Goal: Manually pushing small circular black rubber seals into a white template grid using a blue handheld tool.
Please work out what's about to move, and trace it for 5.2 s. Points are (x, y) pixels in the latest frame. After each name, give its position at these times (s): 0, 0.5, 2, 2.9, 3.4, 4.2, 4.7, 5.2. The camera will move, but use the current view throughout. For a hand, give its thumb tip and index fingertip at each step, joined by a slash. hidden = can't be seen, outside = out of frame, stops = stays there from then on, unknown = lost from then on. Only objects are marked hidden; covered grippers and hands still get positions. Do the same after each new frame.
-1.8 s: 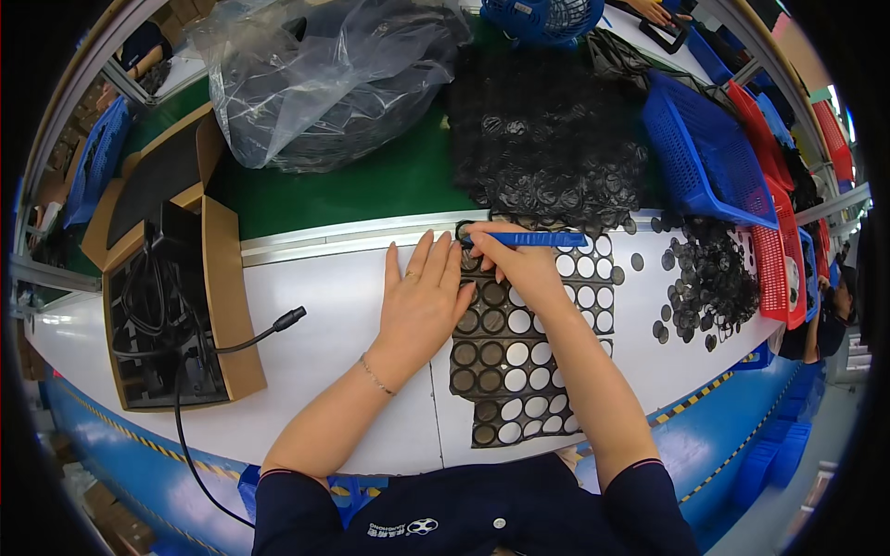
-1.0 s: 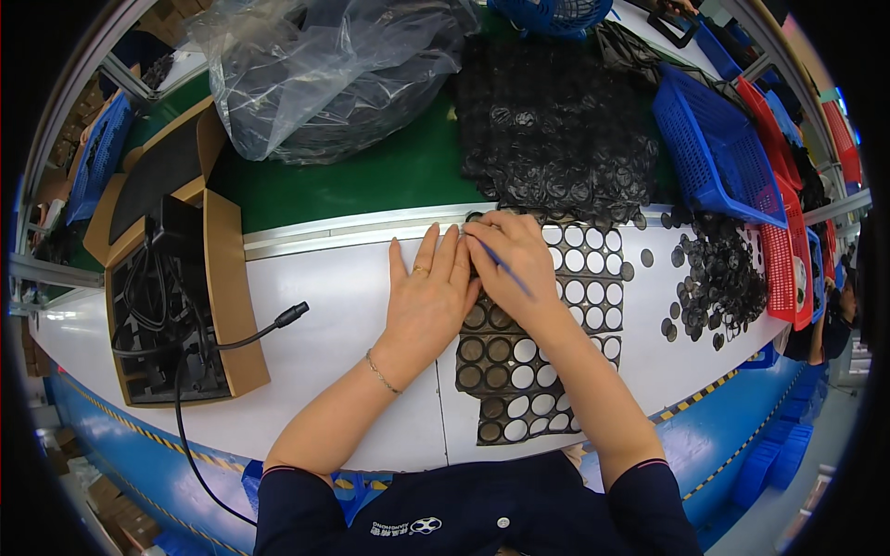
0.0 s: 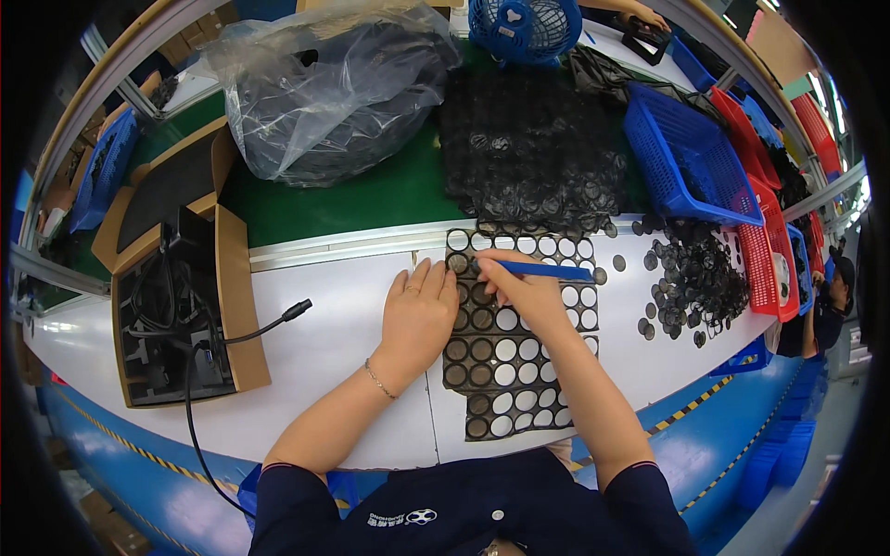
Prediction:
blue handheld tool: (537, 270) (513, 264) (513, 295) (568, 318) (519, 322) (649, 313) (534, 299) (515, 321)
left hand: (453, 294)/(449, 274) (448, 306)/(446, 278) (438, 342)/(444, 307) (440, 355)/(441, 324) (440, 366)/(443, 332) (440, 362)/(441, 330) (468, 352)/(469, 311) (467, 354)/(467, 312)
right hand: (483, 261)/(477, 255) (463, 264)/(459, 262) (463, 295)/(459, 289) (516, 309)/(509, 297) (465, 323)/(461, 317) (620, 281)/(622, 270) (485, 293)/(481, 287) (481, 301)/(482, 286)

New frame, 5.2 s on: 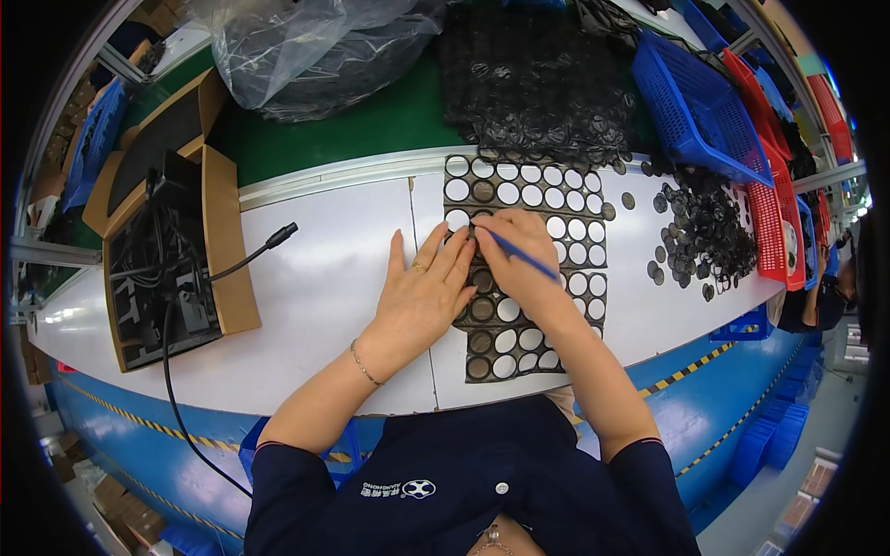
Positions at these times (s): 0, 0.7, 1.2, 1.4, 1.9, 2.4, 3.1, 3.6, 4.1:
blue handheld tool: (517, 253) (538, 191) (537, 190) (490, 237) (546, 256) (540, 258) (542, 293) (518, 325) (560, 315)
left hand: (467, 290)/(466, 244) (464, 285)/(464, 246) (464, 281)/(464, 234) (464, 281)/(462, 234) (460, 295)/(461, 251) (463, 303)/(465, 262) (454, 325)/(461, 297) (454, 326)/(460, 299) (456, 351)/(464, 317)
right hand: (482, 232)/(483, 216) (486, 188)/(482, 188) (486, 189)/(483, 192) (471, 202)/(473, 189) (487, 251)/(481, 248) (487, 251)/(484, 245) (489, 287)/(484, 281) (481, 299)/(482, 279) (505, 310)/(500, 298)

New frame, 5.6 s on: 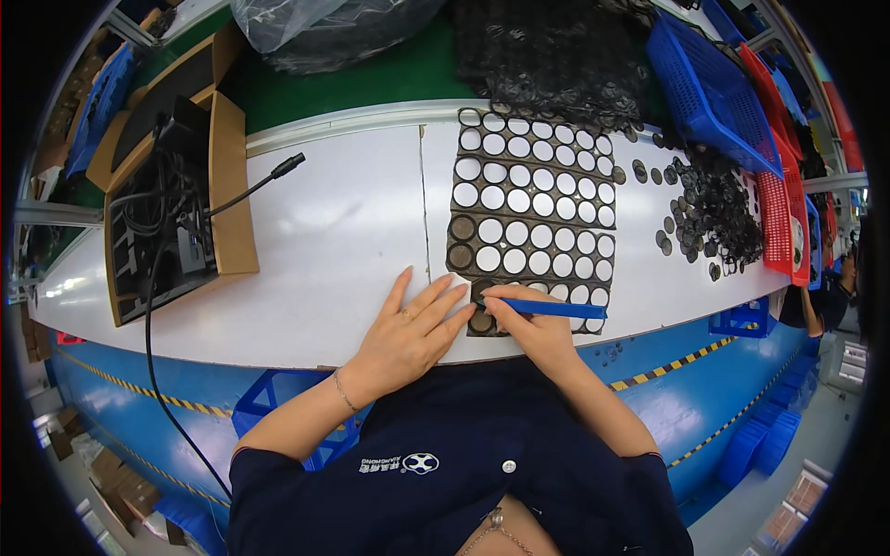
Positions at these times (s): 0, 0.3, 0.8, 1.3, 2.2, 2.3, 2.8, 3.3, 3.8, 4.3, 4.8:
blue handheld tool: (542, 307) (527, 329) (601, 307) (535, 335) (512, 369) (506, 380) (589, 271) (517, 267) (658, 247) (519, 238) (642, 227)
left hand: (448, 333)/(468, 308) (447, 332)/(467, 309) (445, 342)/(463, 324) (442, 348)/(463, 332) (444, 345)/(462, 334) (445, 345)/(462, 334) (430, 307)/(449, 289) (426, 292)/(443, 270) (422, 277)/(441, 258) (418, 264)/(446, 241) (418, 263)/(441, 240)
right hand: (487, 304)/(485, 294) (484, 312)/(484, 294) (557, 289)/(550, 279) (483, 333)/(479, 320) (480, 336)/(478, 320) (479, 337)/(477, 320) (536, 255)/(532, 244) (464, 267)/(461, 259) (612, 208)/(610, 198) (464, 235)/(460, 228) (611, 197)/(617, 183)

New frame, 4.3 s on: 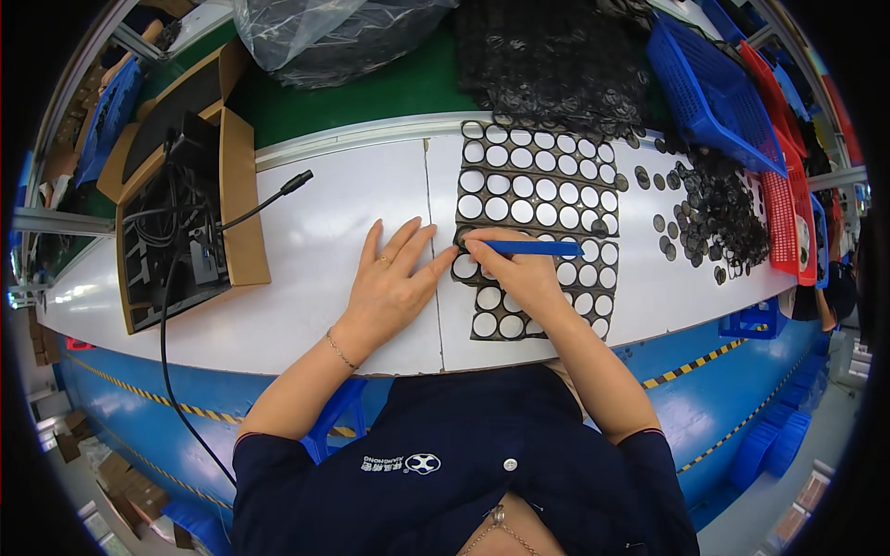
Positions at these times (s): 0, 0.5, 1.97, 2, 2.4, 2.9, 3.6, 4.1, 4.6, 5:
blue handheld tool: (523, 247) (645, 233) (616, 386) (616, 386) (617, 383) (590, 397) (625, 358) (667, 326) (636, 326) (654, 303)
left hand: (425, 274)/(452, 251) (425, 273)/(447, 251) (480, 348)/(491, 342) (478, 351)/(490, 345) (547, 354)/(575, 339) (548, 353)/(575, 338) (558, 354)/(577, 326) (562, 364)/(582, 335) (569, 338)/(586, 301) (568, 339)/(584, 304)
right hand: (469, 245)/(466, 238) (614, 204)/(620, 190) (590, 349)/(594, 336) (591, 350)/(595, 336) (589, 350)/(593, 340) (582, 348)/(588, 334) (592, 328)/(593, 315) (643, 288)/(644, 276) (601, 297)/(600, 286) (643, 266)/(647, 253)

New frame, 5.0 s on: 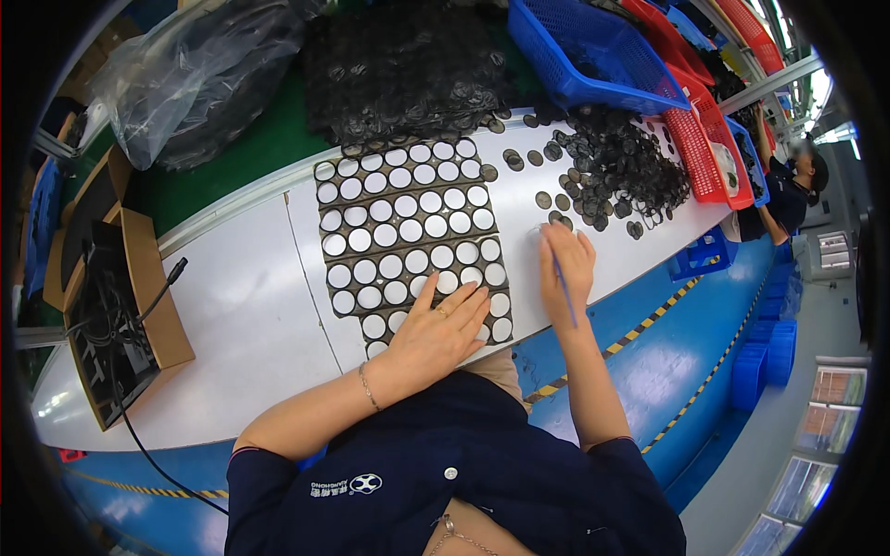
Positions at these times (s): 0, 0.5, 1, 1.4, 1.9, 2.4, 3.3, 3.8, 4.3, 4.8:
blue handheld tool: (562, 282) (548, 284) (532, 279) (542, 251) (510, 274) (535, 226) (530, 194) (509, 206) (533, 165) (520, 167)
thin black rubber ring: hidden hidden (518, 217) (532, 202) stops
left hand: (479, 342)/(485, 304) (478, 318)/(482, 276) (480, 320)/(484, 278) (476, 283)/(474, 245) (472, 285)/(472, 245) (470, 259)/(466, 217) (466, 228)/(462, 192) (465, 230)/(462, 191) (466, 202)/(462, 169) unknown
right hand: (539, 249)/(539, 234) (500, 266)/(497, 257) (515, 238)/(515, 222) (495, 233)/(491, 224) (486, 236)/(483, 220) (486, 211)/(482, 203) (483, 179)/(478, 174) (470, 186)/(469, 176) (487, 152)/(481, 148) (474, 162)/(470, 157)

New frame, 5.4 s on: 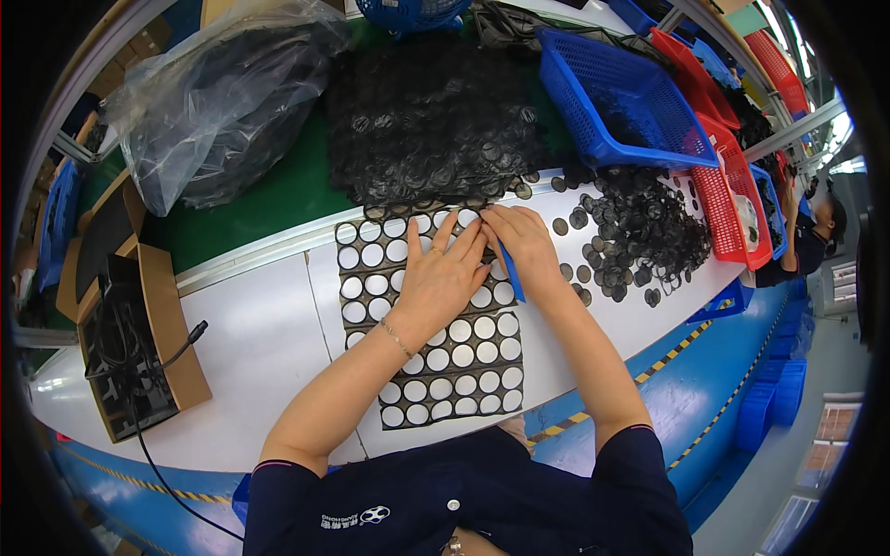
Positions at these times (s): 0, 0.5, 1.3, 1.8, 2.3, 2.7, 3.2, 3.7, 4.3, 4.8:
blue handheld tool: (506, 263) (677, 142) (674, 111) (660, 122) (644, 134) (630, 145) (549, 210) (656, 94) (552, 432) (531, 442)
thin black rubber ring: (552, 273) (552, 273) (552, 273) (552, 273) (552, 273) (552, 273) (557, 246) hidden hidden hidden
left hand: (484, 269)/(482, 233) (479, 268)/(478, 234) (478, 267)/(479, 233) (480, 264)/(479, 232) (480, 264)/(479, 232) (478, 263)/(478, 230) (477, 263)/(477, 231) (478, 263)/(478, 228) (446, 412)/(464, 394) (453, 428)/(472, 410)
right hand: (486, 230)/(485, 214) (649, 102)/(630, 91) (646, 96)/(624, 101) (641, 106)/(625, 114) (649, 108)/(632, 114) (614, 162)/(603, 166) (559, 243)/(563, 243) (649, 115)/(649, 126) (513, 402)/(510, 391) (493, 420)/(492, 411)

